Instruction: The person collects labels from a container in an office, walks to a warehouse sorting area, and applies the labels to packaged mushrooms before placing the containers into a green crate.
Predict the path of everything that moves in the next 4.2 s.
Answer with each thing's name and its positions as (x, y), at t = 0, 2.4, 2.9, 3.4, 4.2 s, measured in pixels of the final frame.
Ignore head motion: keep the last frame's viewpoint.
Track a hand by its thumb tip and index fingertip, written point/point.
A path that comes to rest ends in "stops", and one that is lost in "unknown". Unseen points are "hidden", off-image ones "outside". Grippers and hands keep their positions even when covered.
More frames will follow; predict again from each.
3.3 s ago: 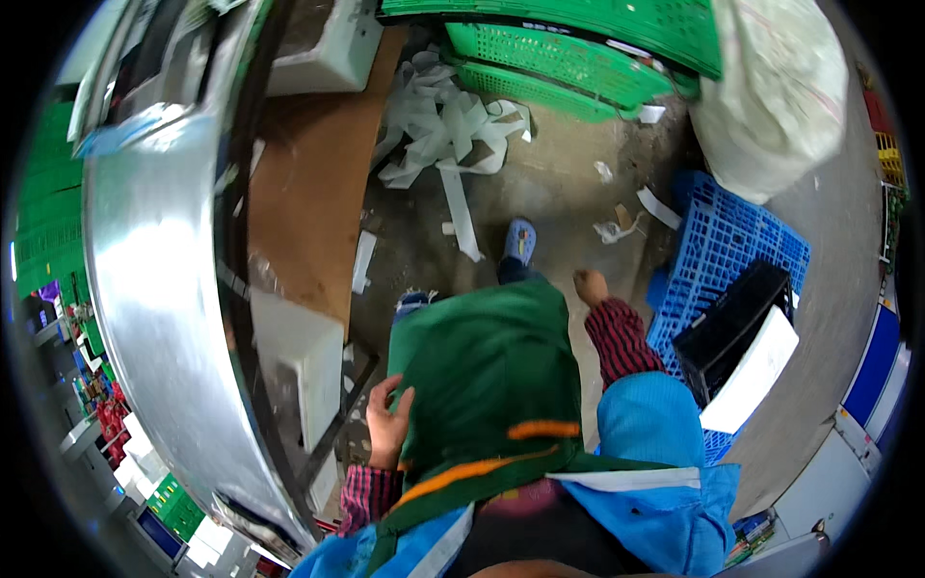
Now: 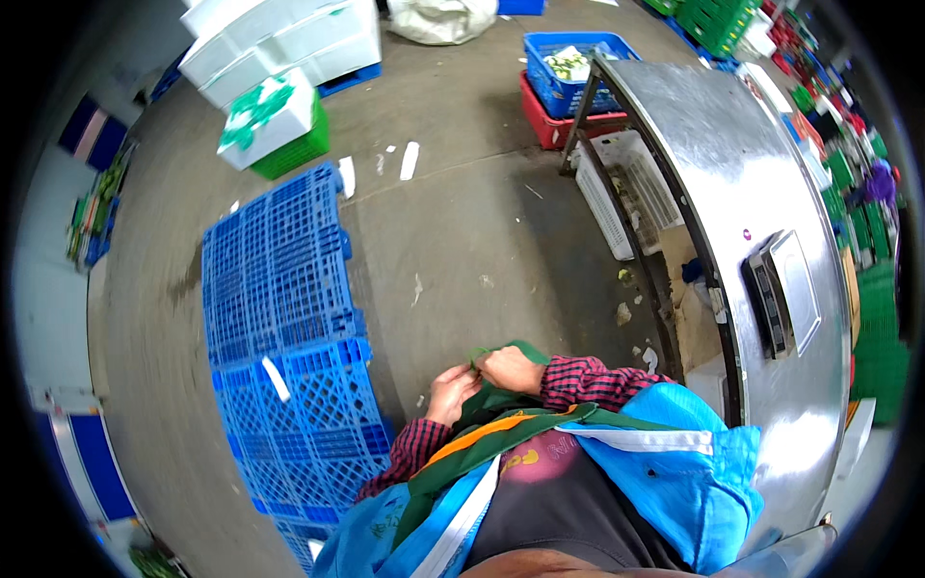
small green vegetable sprig: (474, 366) outside (719, 30) (776, 73) (811, 89)
left hand: (471, 373)/(473, 365) outside (715, 24)/(715, 23) (776, 69)/(775, 69) (812, 84)/(811, 84)
right hand: (485, 371)/(489, 368) outside (723, 37)/(722, 36) (777, 76)/(776, 75) (812, 95)/(812, 94)

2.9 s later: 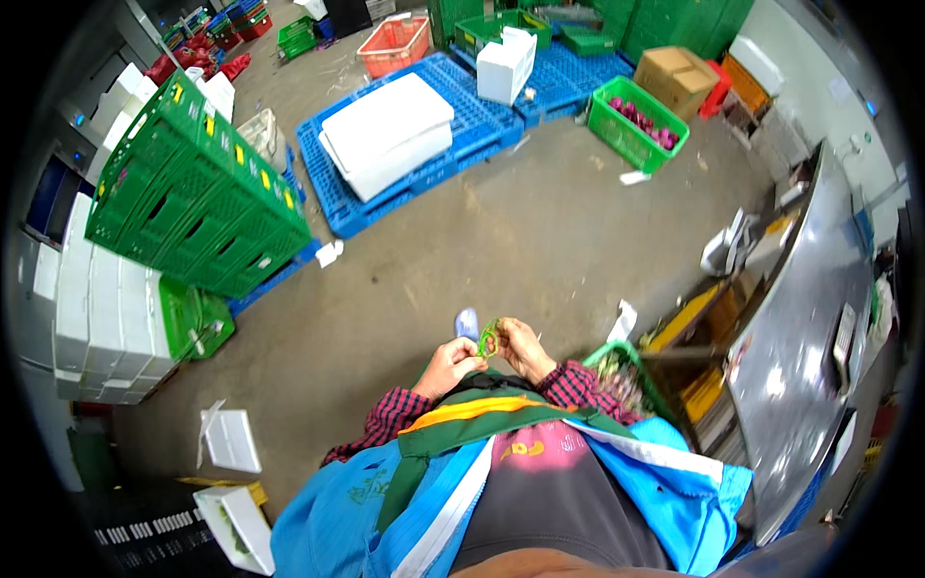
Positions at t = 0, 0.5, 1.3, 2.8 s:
small green vegetable sprig: (487, 341) (505, 113) (436, 3) outside
left hand: (483, 362)/(477, 360) (500, 111)/(496, 114) outside outside
right hand: (501, 324)/(496, 325) (516, 118)/(514, 118) (442, 6)/(441, 7) outside

